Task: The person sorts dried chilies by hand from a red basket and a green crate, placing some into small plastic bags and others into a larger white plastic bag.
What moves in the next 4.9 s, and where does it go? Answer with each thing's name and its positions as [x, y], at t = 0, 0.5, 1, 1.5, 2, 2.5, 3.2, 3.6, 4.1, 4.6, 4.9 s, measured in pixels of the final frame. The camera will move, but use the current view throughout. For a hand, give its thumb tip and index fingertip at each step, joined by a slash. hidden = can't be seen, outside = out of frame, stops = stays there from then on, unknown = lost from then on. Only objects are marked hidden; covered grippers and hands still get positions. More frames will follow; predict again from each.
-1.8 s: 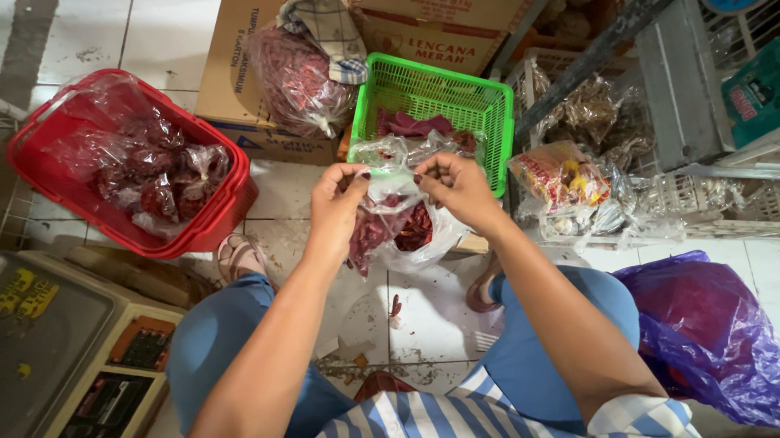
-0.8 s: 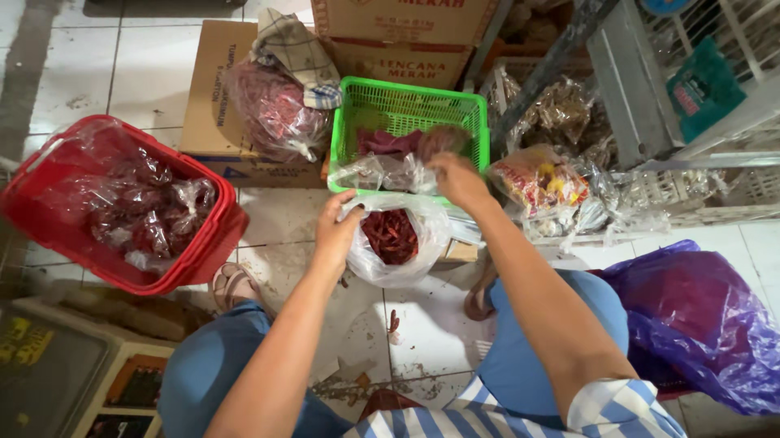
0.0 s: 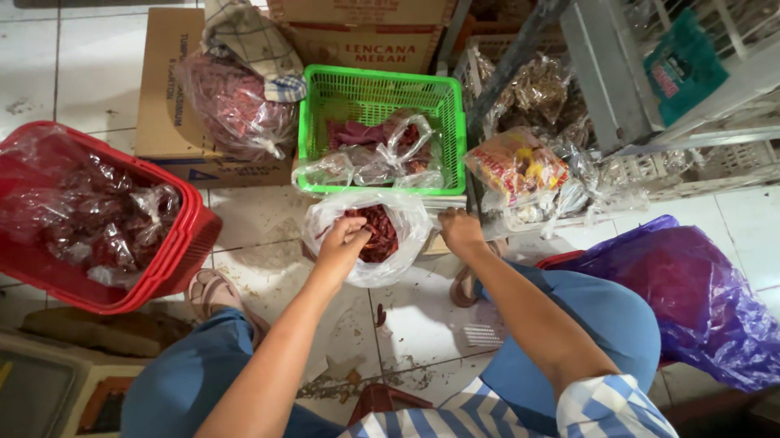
small clear plastic bag: hidden hidden hidden [422, 209] [411, 195] [411, 197] [387, 195] [354, 194] [370, 205] [394, 190] [356, 195]
left hand: [368, 233]/[364, 220] [382, 246]/[378, 235] [388, 253]/[384, 241] [423, 231]/[422, 223] [425, 224]/[413, 211] [414, 207]/[421, 206] [380, 194]/[379, 193] [330, 191]/[333, 191] [368, 209]/[369, 212] [356, 199]/[351, 200] [315, 191]/[305, 191]
right hand: [442, 232]/[443, 222] [434, 213]/[434, 211] [430, 213]/[427, 211] [432, 199]/[435, 195] [427, 191]/[425, 177] [424, 212]/[422, 205] [437, 212]/[431, 205] [434, 217]/[427, 208] [392, 227]/[382, 195] [436, 194]/[442, 187] [430, 216]/[424, 199]

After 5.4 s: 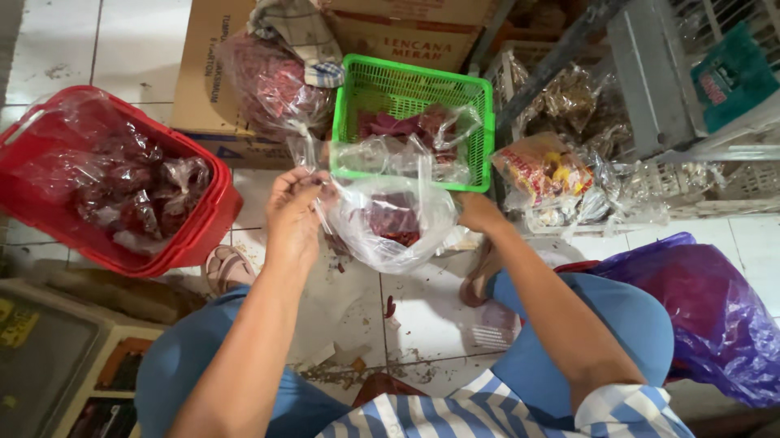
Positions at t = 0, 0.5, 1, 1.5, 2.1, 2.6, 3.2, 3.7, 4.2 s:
small clear plastic bag: [366, 201] [393, 208] [387, 227] [380, 215] [386, 214] [386, 217] [375, 197] [378, 192] [387, 189]
left hand: [316, 186]/[305, 172] [363, 195]/[370, 187] [382, 191]/[375, 189] [347, 183]/[350, 184] [357, 185]/[366, 193] [371, 201]/[371, 198] [337, 185]/[338, 185] [370, 207]/[364, 198] [377, 203]/[376, 203]
right hand: [455, 219]/[451, 195] [426, 205]/[422, 164] [404, 205]/[402, 206] [411, 192]/[412, 195] [411, 193]/[410, 185] [388, 207]/[398, 177] [405, 182]/[402, 184] [408, 178]/[404, 176] [397, 198]/[391, 195]

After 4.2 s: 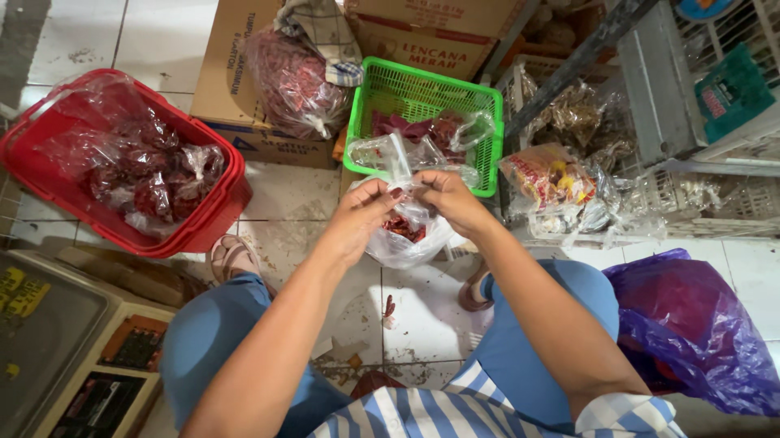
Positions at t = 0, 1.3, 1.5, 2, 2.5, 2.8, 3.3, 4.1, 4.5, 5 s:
small clear plastic bag: [403, 183] [402, 190] [403, 192] [396, 192] [406, 192] [392, 193] [365, 180] [368, 188] [361, 189] [361, 190]
left hand: [394, 195]/[393, 194] [397, 196]/[395, 190] [403, 206]/[397, 193] [375, 189]/[379, 186] [403, 206]/[397, 193] [375, 186]/[372, 176] [340, 174]/[334, 163] [348, 180]/[341, 171] [345, 181]/[334, 171] [344, 182]/[334, 173]
right hand: [411, 193]/[405, 189] [412, 203]/[403, 189] [417, 191]/[409, 185] [417, 187]/[410, 173] [423, 183]/[425, 169] [412, 195]/[413, 179] [390, 229]/[388, 210] [367, 232]/[361, 225] [371, 240]/[371, 204] [370, 234]/[367, 210]

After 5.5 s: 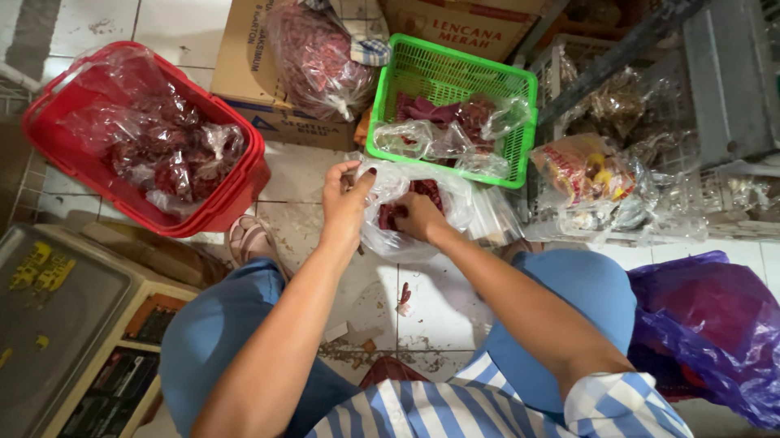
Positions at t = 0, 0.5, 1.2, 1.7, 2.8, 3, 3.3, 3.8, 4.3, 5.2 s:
small clear plastic bag: [385, 184] [384, 191] [398, 198] [408, 201] [410, 198] [406, 198] [405, 198] [375, 174] [375, 178] [378, 181]
handful of dried red chilies: [396, 213] [435, 199] [423, 199] [420, 195] [413, 192] [409, 191] [406, 193] [375, 172] [373, 176] [378, 179]
left hand: [370, 176]/[359, 165] [371, 181]/[360, 170] [404, 193]/[401, 187] [411, 201]/[413, 184] [394, 192]/[395, 177] [396, 198]/[393, 179] [393, 200]/[385, 181] [356, 164]/[351, 158] [358, 170]/[351, 162] [362, 172]/[355, 164]
right hand: [399, 220]/[389, 204] [441, 213]/[435, 198] [430, 207]/[427, 199] [422, 209]/[413, 195] [430, 192]/[432, 170] [424, 195]/[426, 186] [424, 190]/[432, 182] [413, 191]/[409, 183] [388, 236]/[393, 181] [401, 231]/[385, 208]

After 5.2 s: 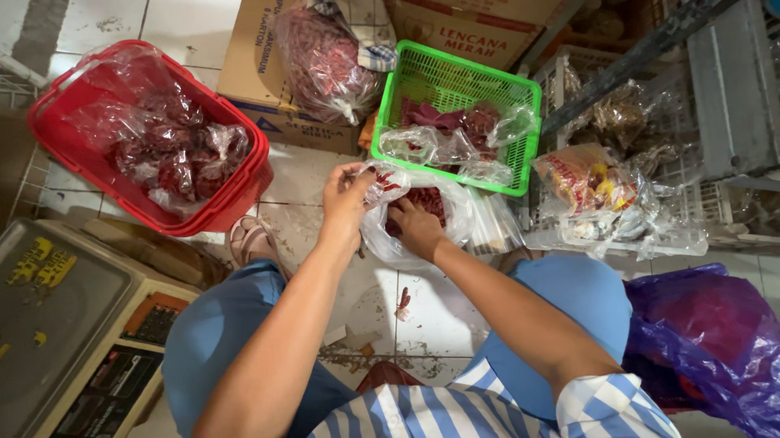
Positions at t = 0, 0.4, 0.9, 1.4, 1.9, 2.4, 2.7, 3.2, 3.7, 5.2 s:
small clear plastic bag: [385, 184] [389, 186] [397, 195] [407, 203] [412, 207] [410, 208] [410, 208] [416, 204] [411, 204] [408, 197]
handful of dried red chilies: hidden [420, 203] [439, 196] [436, 187] [427, 195] [425, 195] [418, 202] [417, 199] [412, 198] hidden
left hand: [369, 174]/[363, 166] [374, 175]/[366, 169] [382, 179]/[379, 175] [404, 187]/[402, 183] [410, 187]/[408, 180] [407, 202]/[404, 186] [405, 195]/[406, 187] [400, 196]/[399, 184] [398, 197]/[394, 181] [391, 192]/[390, 176]
right hand: [405, 234]/[389, 211] [422, 222]/[410, 203] [440, 206]/[436, 189] [437, 192]/[437, 180] [429, 210]/[415, 188] [429, 217]/[419, 182] [436, 214]/[421, 205] [447, 203]/[435, 189] [434, 203]/[428, 191] [435, 191]/[432, 185]

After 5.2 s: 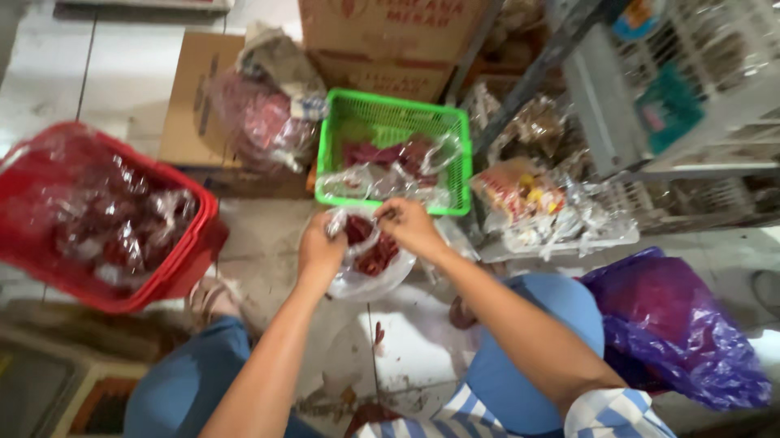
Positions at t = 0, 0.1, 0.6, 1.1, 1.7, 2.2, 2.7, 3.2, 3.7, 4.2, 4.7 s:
small clear plastic bag: [357, 234] [359, 235] [359, 227] [322, 221] [325, 226] [330, 228] [332, 230] [350, 238] [360, 240] [342, 217] [317, 222]
handful of dried red chilies: hidden hidden hidden hidden hidden hidden [371, 252] [386, 234] [374, 227] hidden hidden
left hand: [340, 232]/[337, 217] [345, 228]/[342, 217] [334, 222]/[331, 217] [295, 211]/[292, 208] [301, 213]/[301, 211] [306, 215]/[307, 214] [309, 214]/[309, 210] [335, 225]/[332, 216] [361, 233]/[362, 220] [316, 210]/[317, 202] [298, 206]/[298, 201]
right hand: [381, 224]/[378, 218] [378, 224]/[374, 216] [384, 216]/[379, 203] [372, 262]/[363, 234] [377, 275]/[366, 247] [375, 268]/[364, 254] [374, 254]/[367, 244] [382, 242]/[373, 230] [370, 225]/[362, 220] [387, 208]/[372, 198] [368, 274]/[346, 233]

